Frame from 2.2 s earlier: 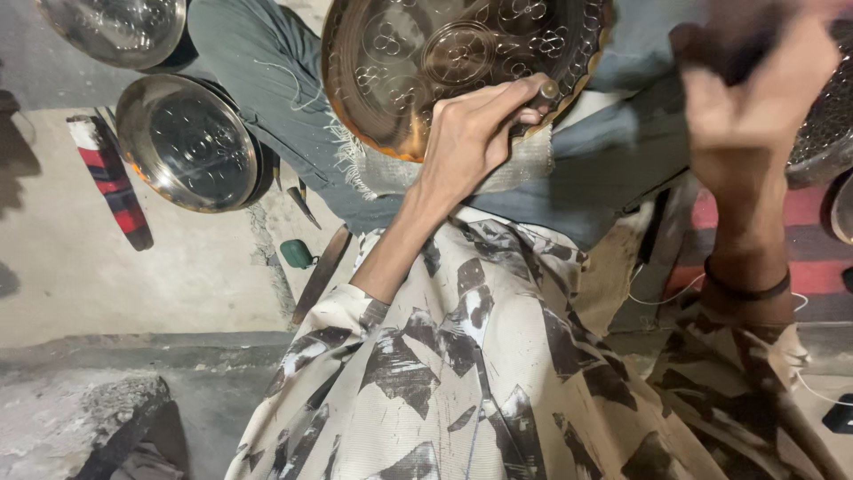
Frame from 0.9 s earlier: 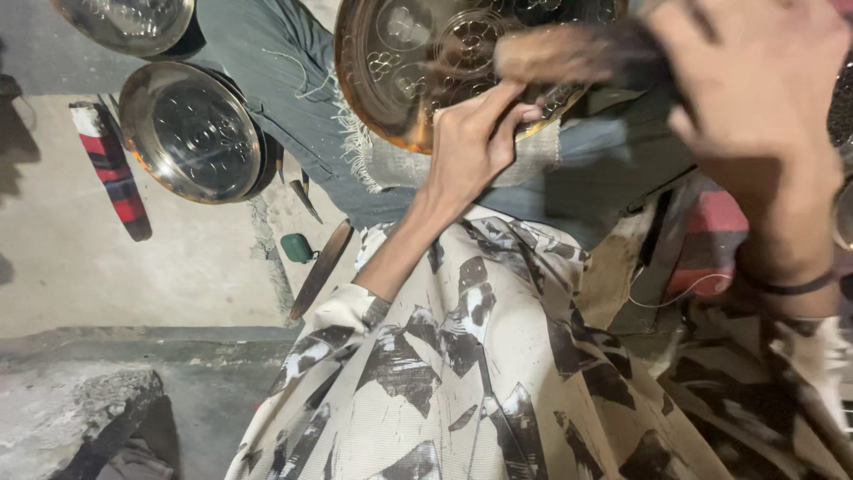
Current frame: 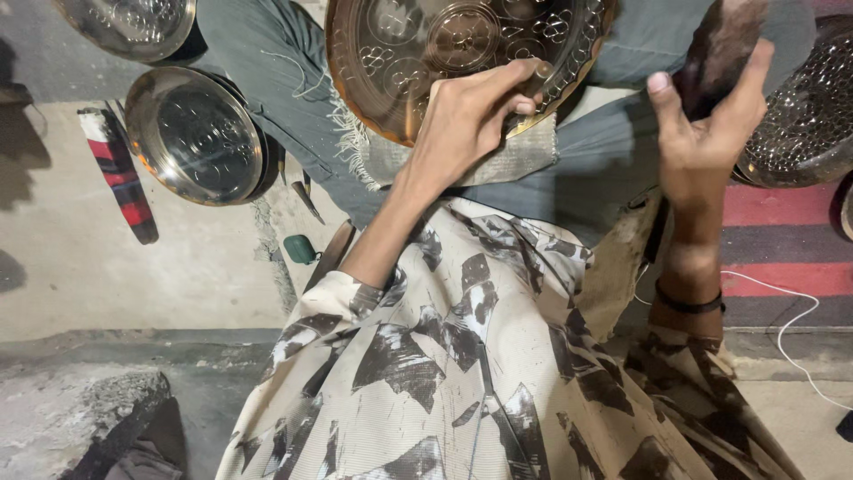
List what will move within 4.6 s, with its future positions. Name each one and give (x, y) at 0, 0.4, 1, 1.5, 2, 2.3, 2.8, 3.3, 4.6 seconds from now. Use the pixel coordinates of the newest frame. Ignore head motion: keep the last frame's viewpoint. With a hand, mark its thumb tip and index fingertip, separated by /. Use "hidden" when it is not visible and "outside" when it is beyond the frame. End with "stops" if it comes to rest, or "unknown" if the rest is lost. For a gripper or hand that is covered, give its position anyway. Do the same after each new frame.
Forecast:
wooden mallet stick: (722, 53) (642, 53) outside (584, 48) (615, 66) (709, 59) (662, 96) (683, 53) (587, 16)
small metal punch: (541, 73) (525, 75) (506, 77) (526, 86) (546, 94) (558, 100) (541, 91) (543, 86) (490, 80)
left hand: (520, 99)/(541, 66) (514, 100)/(542, 66) (504, 99)/(506, 71) (501, 101)/(494, 81) (514, 108)/(524, 80) (517, 124)/(549, 93) (517, 115)/(540, 85) (510, 109)/(536, 78) (489, 98)/(490, 75)
right hand: (664, 98)/(759, 41) (677, 81)/(686, 18) (701, 42)/outside (670, 57)/outside (673, 111)/(666, 49) (649, 104)/(707, 16) (624, 126)/(668, 90) (665, 110)/(672, 49) (681, 7)/outside

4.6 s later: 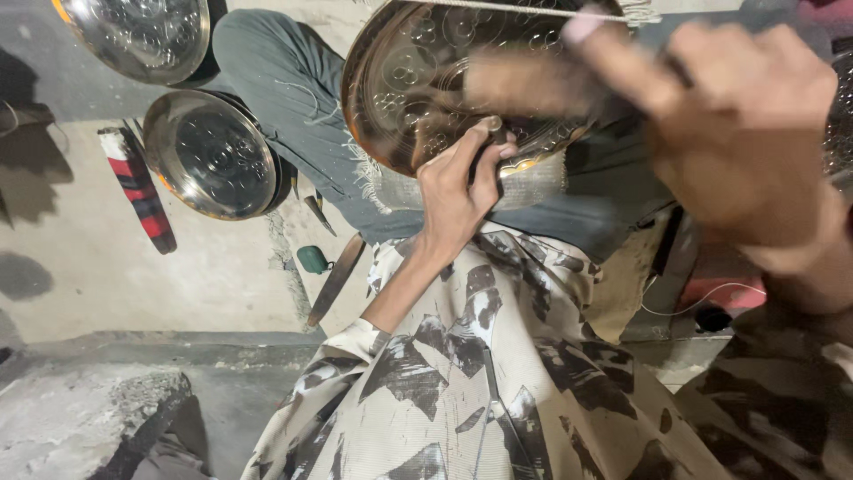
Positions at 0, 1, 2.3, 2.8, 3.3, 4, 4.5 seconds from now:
wooden mallet stick: (586, 87) (689, 172) (564, 114) (539, 109) (555, 111) (595, 144) (632, 124)
small metal punch: (494, 129) (565, 171) (527, 136) (494, 139) (516, 147) (547, 159) (536, 140)
left hand: (494, 146)/(495, 125) (520, 176)/(547, 165) (507, 156)/(519, 132) (492, 149)/(489, 130) (494, 151)/(501, 129) (511, 172)/(531, 155) (501, 157)/(520, 136)
right hand: (677, 82)/(599, 54) (622, 195)/(669, 137) (610, 161)/(631, 118) (617, 123)/(602, 64) (633, 115)/(626, 79) (616, 183)/(647, 151) (614, 166)/(661, 135)

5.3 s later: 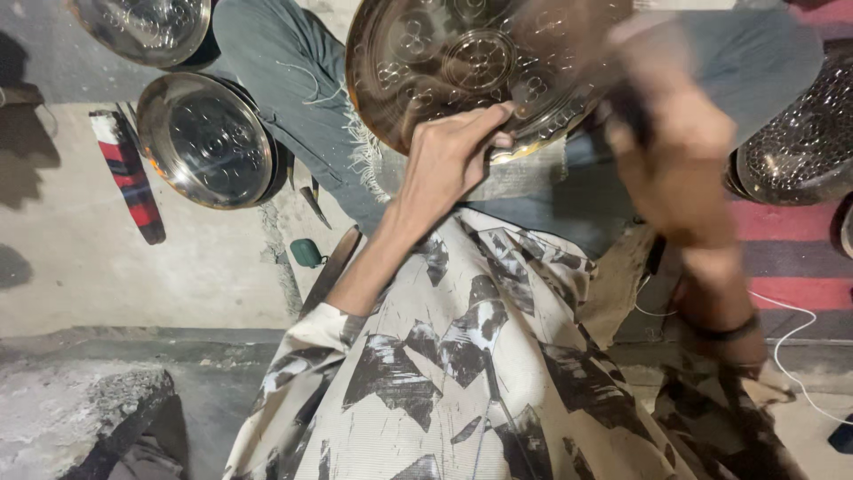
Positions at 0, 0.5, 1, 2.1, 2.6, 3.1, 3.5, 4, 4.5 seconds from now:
wooden mallet stick: (606, 73) (544, 80) (578, 55) (603, 129) (697, 129) (727, 108) (639, 110) (610, 56) (517, 1)
small metal punch: (516, 112) (511, 109) (506, 106) (541, 123) (549, 136) (543, 127) (534, 125) (505, 107) (450, 108)
left hand: (487, 138)/(509, 107) (474, 129)/(480, 106) (486, 129)/(498, 99) (503, 143)/(528, 123) (499, 144)/(534, 135) (501, 139)/(529, 123) (479, 139)/(519, 118) (468, 135)/(492, 108) (457, 126)/(452, 113)
right hand: (613, 118)/(631, 52) (643, 85)/(587, 42) (624, 102)/(620, 26) (582, 170)/(640, 124) (625, 160)/(666, 131) (633, 155)/(738, 121) (606, 152)/(616, 82) (599, 118)/(543, 63) (583, 60)/outside

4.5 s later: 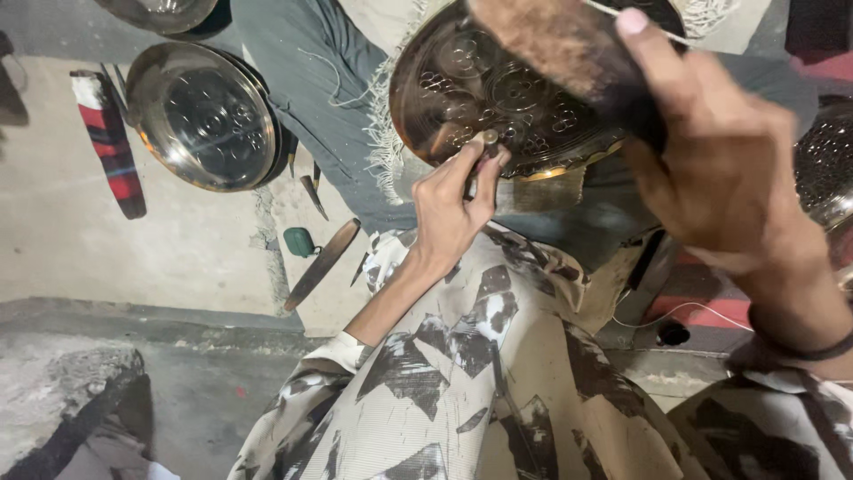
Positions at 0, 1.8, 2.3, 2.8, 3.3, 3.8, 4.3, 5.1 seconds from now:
wooden mallet stick: (586, 64) (776, 113) (768, 140) (660, 134) (600, 129) (624, 166) (646, 154) (635, 134)
small metal punch: (489, 141) hidden (559, 152) (559, 145) (568, 157) (582, 176) (584, 151) (578, 154)
right hand: (638, 127)/(598, 65) (720, 125)/(798, 91) (681, 160)/(796, 123) (664, 149)/(655, 84) (667, 183)/(658, 130) (647, 215)/(660, 178) (630, 207)/(691, 173) (663, 173)/(669, 132)

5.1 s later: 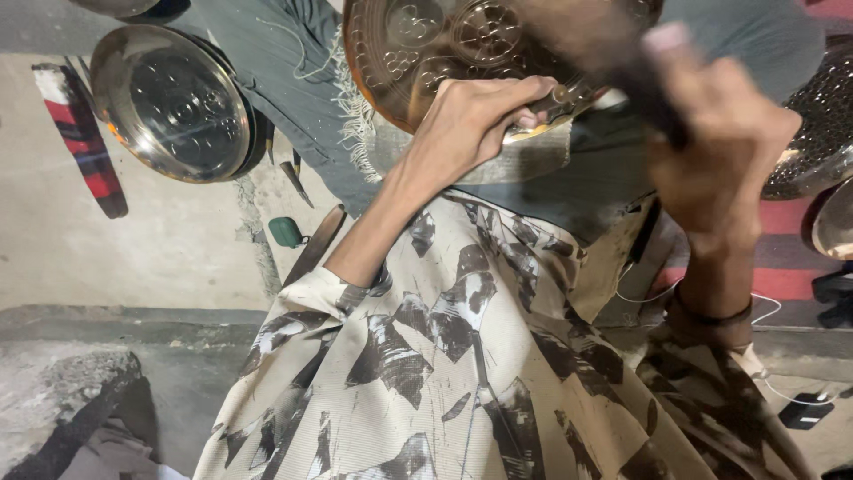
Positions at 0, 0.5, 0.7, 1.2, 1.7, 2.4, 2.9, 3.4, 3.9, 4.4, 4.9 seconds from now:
wooden mallet stick: (613, 60) (560, 29) (544, 68) (550, 65) (631, 101) (597, 94) (553, 63) (546, 58) (582, 75) (684, 107) (655, 97)
small metal punch: (556, 96) (510, 80) (512, 84) (518, 93) (563, 108) (562, 98) (520, 93) (488, 98) (540, 95) (556, 114) (550, 99)
left hand: (507, 110)/(547, 79) (498, 100)/(509, 70) (492, 103)/(504, 91) (508, 102)/(516, 80) (519, 133)/(554, 108) (512, 115)/(545, 95) (507, 104)/(519, 83) (484, 105)/(492, 86) (505, 113)/(529, 83) (497, 130)/(541, 104) (493, 113)/(538, 88)
right hand: (649, 107)/(649, 47) (658, 86)/outside (628, 101)/(584, 13) (639, 100)/(641, 34) (610, 150)/(683, 86) (621, 127)/(656, 69) (643, 102)/(610, 43) (665, 49)/(574, 23) (625, 129)/(639, 44) (604, 154)/(617, 118) (640, 133)/(762, 79)

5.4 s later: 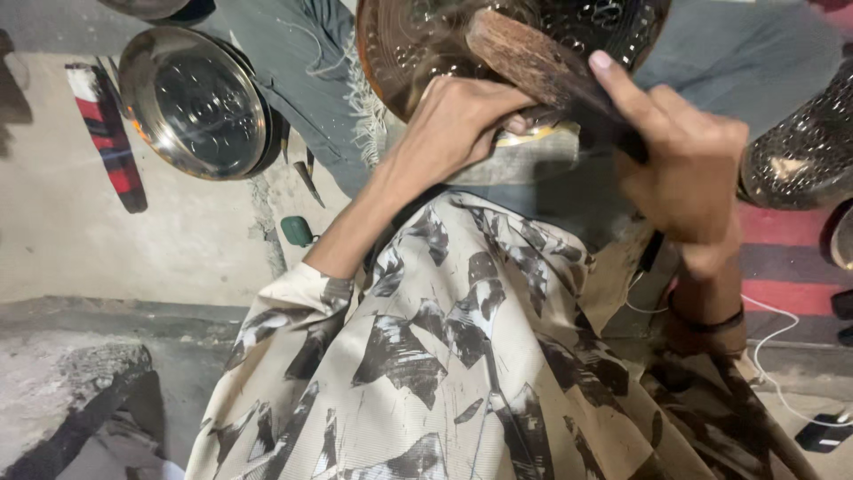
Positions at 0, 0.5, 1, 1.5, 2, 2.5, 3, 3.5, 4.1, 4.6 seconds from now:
wooden mallet stick: (560, 80) (518, 58) (524, 52) (567, 82) (657, 131) (686, 119) (560, 92) (619, 42) (668, 26) (543, 63)
small metal punch: (536, 113) (532, 111) (529, 109) (525, 107) (556, 119) (553, 106) (531, 113) (497, 84) (489, 83) (510, 96)
left hand: (495, 117)/(537, 94) (494, 101)/(500, 81) (491, 105)/(489, 84) (502, 123)/(523, 95) (509, 135)/(544, 114) (503, 125)/(535, 102) (483, 120)/(529, 94) (483, 104)/(497, 69) (479, 107)/(481, 80) (478, 116)/(504, 86)
right hand: (619, 125)/(618, 67) (641, 61)/outside (606, 63)/outside (594, 131)/(624, 55) (613, 157)/(703, 107) (637, 163)/(732, 112) (621, 147)/(613, 89) (657, 80)/outside (630, 67)/(598, 17) (634, 116)/(617, 47)

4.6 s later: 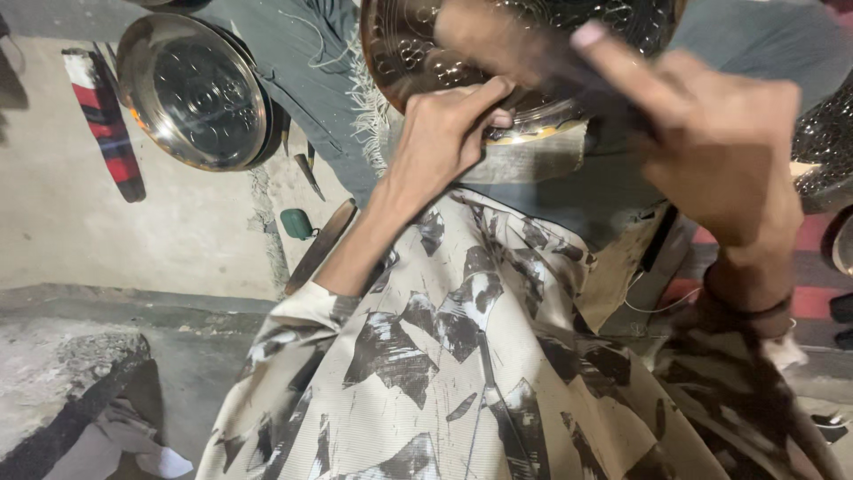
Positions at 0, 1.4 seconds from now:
wooden mallet stick: (546, 64) (555, 102)
left hand: (480, 116)/(507, 86) (502, 126)/(538, 115)
right hand: (638, 120)/(623, 50) (583, 155)/(669, 117)

